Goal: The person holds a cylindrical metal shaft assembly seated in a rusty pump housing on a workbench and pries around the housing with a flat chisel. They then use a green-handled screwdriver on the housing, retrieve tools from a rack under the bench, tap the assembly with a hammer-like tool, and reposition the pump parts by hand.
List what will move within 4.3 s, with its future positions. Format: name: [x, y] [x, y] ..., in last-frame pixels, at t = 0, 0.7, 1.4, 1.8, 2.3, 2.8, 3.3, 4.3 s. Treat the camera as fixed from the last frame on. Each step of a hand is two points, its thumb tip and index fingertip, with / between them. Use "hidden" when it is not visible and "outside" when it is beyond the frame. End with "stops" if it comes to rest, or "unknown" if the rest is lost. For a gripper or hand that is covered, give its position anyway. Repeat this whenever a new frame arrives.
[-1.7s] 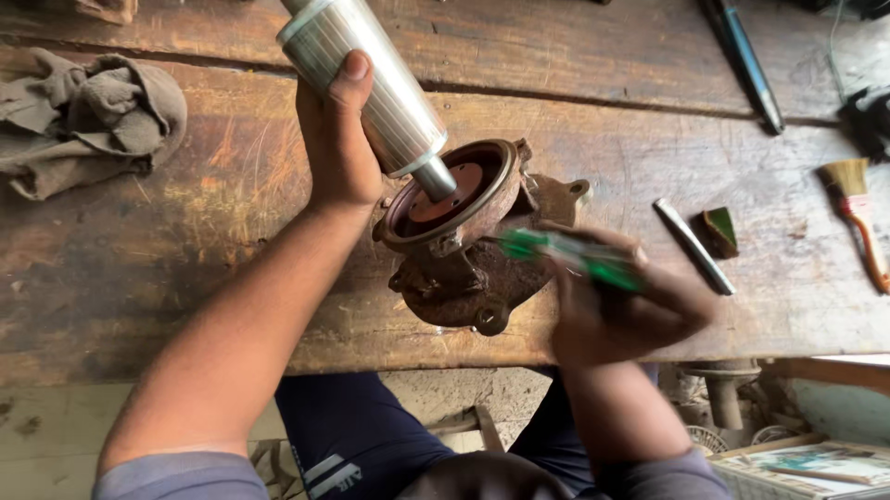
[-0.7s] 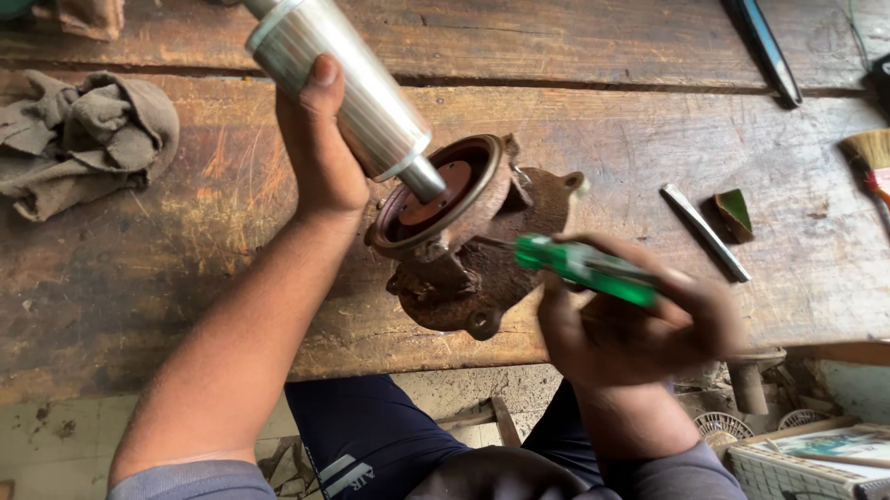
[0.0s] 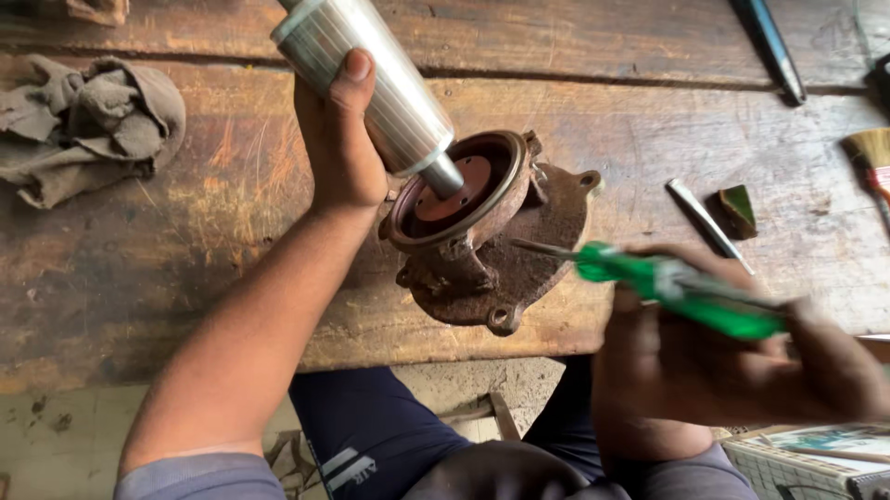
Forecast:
green-handled screwdriver: [654, 282] [586, 246] [598, 253] [611, 250] [632, 266] [574, 247] [628, 260] [620, 247]
right hand: [639, 275]/[773, 290] [615, 258]/[710, 257] [581, 243]/[708, 245] [587, 257]/[659, 233] [609, 254]/[654, 231] [589, 257]/[644, 231] [601, 246]/[666, 225] [573, 241]/[633, 215]

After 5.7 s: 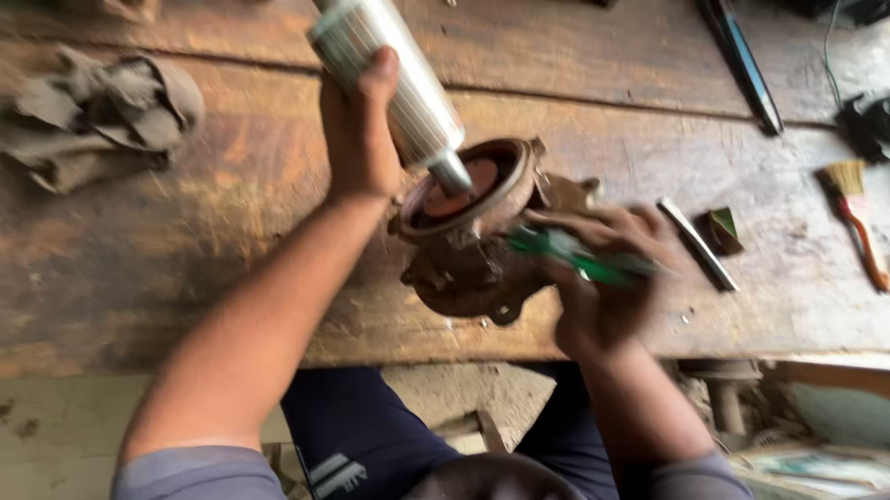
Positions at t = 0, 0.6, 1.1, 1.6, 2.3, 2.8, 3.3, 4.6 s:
rusty pump housing with metal rotor shaft: [456, 183] [454, 178] [437, 190] [449, 194] [459, 190] [457, 183] stops
green-handled screwdriver: [573, 254] [617, 252] [602, 303] [592, 287] [589, 259] [622, 284] [606, 264] [583, 242]
left hand: [385, 77]/[380, 42] [390, 69]/[404, 35] [382, 69]/[420, 55] [398, 87]/[439, 66] [410, 76]/[459, 80] [411, 66]/[451, 61] [411, 73]/[462, 81] [411, 68]/[463, 81]
right hand: [545, 244]/[591, 206] [626, 267]/[676, 246] [603, 317]/[712, 310] [603, 287]/[683, 252] [642, 261]/[665, 249] [611, 274]/[657, 262] [618, 275]/[694, 265] [589, 249]/[653, 229]

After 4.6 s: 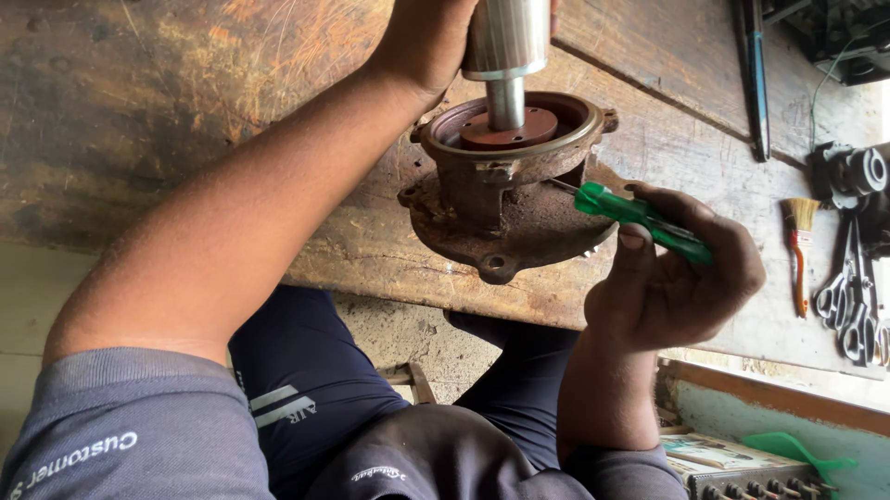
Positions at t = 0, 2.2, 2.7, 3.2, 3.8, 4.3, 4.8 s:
rusty pump housing with metal rotor shaft: [506, 124] hidden hidden [530, 120] [527, 129] stops
green-handled screwdriver: [633, 217] [630, 218] [634, 191] [671, 206] [643, 214] [637, 198] [625, 199]
right hand: [638, 225]/[711, 219] [666, 232]/[681, 227] [669, 193]/[674, 195] [715, 220]/[721, 217] [670, 213]/[684, 212] [672, 204]/[689, 203] [658, 193]/[670, 199]

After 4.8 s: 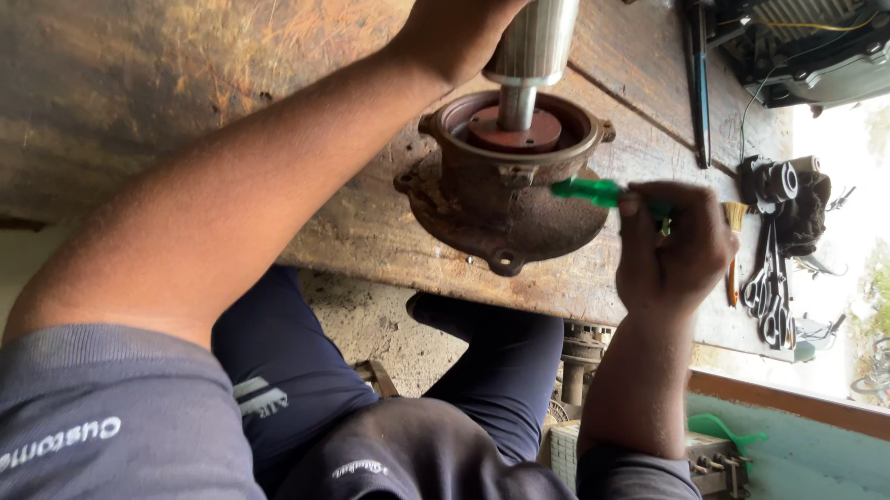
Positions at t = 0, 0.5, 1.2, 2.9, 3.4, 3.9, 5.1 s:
rusty pump housing with metal rotor shaft: [515, 125] [517, 113] [516, 115] hidden [519, 120] [525, 166] [479, 158]
green-handled screwdriver: [605, 194] [618, 174] [625, 176] [558, 200] [630, 240] [581, 203] [591, 278]
right hand: [635, 190]/[645, 197] [651, 175]/[661, 190] [660, 170]/[669, 180] [577, 201]/[594, 207] [676, 267]/[685, 256] [613, 235]/[608, 225] [613, 286]/[616, 277]

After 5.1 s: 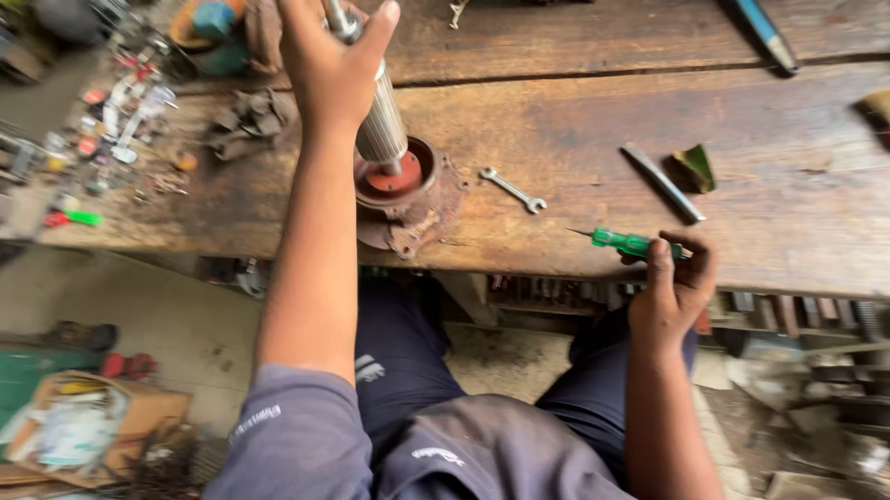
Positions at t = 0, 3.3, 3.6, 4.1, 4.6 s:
rusty pump housing with metal rotor shaft: [391, 164] [405, 138] [424, 162] [416, 167] [425, 167]
green-handled screwdriver: [629, 243] [448, 133] [466, 168] [575, 158] [617, 164]
left hand: [396, 14]/outside [365, 54]/[388, 58] [384, 69]/[406, 67] [355, 86]/[408, 77] [361, 87]/[398, 73]
right hand: [659, 245]/[668, 236] [512, 91]/[524, 63] [519, 131]/[534, 101] [633, 118]/[650, 90] [708, 207]/[734, 185]

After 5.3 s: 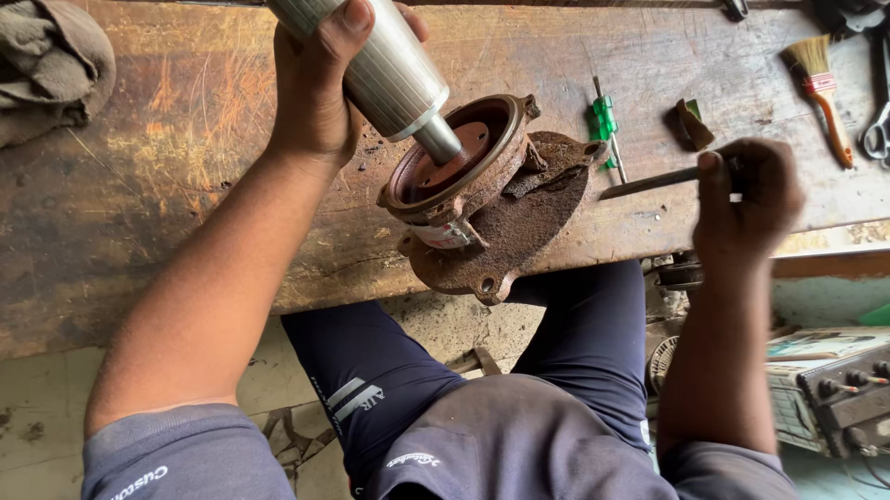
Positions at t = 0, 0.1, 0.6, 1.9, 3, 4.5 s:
rusty pump housing with metal rotor shaft: [445, 150] [445, 147] [441, 144] [444, 141] [444, 139] [401, 80]
flat steel chisel: [681, 176] [680, 177] [713, 194] [643, 244] [617, 241] [639, 139]
left hand: [358, 27]/outside [359, 25]/outside [352, 25]/[389, 6] [361, 20]/outside [364, 18]/outside outside
right hand: [730, 161]/[740, 168] [700, 158]/[707, 166] [737, 201]/[749, 178] [587, 210]/[603, 198] [604, 230]/[615, 216] [429, 186]/[472, 121]

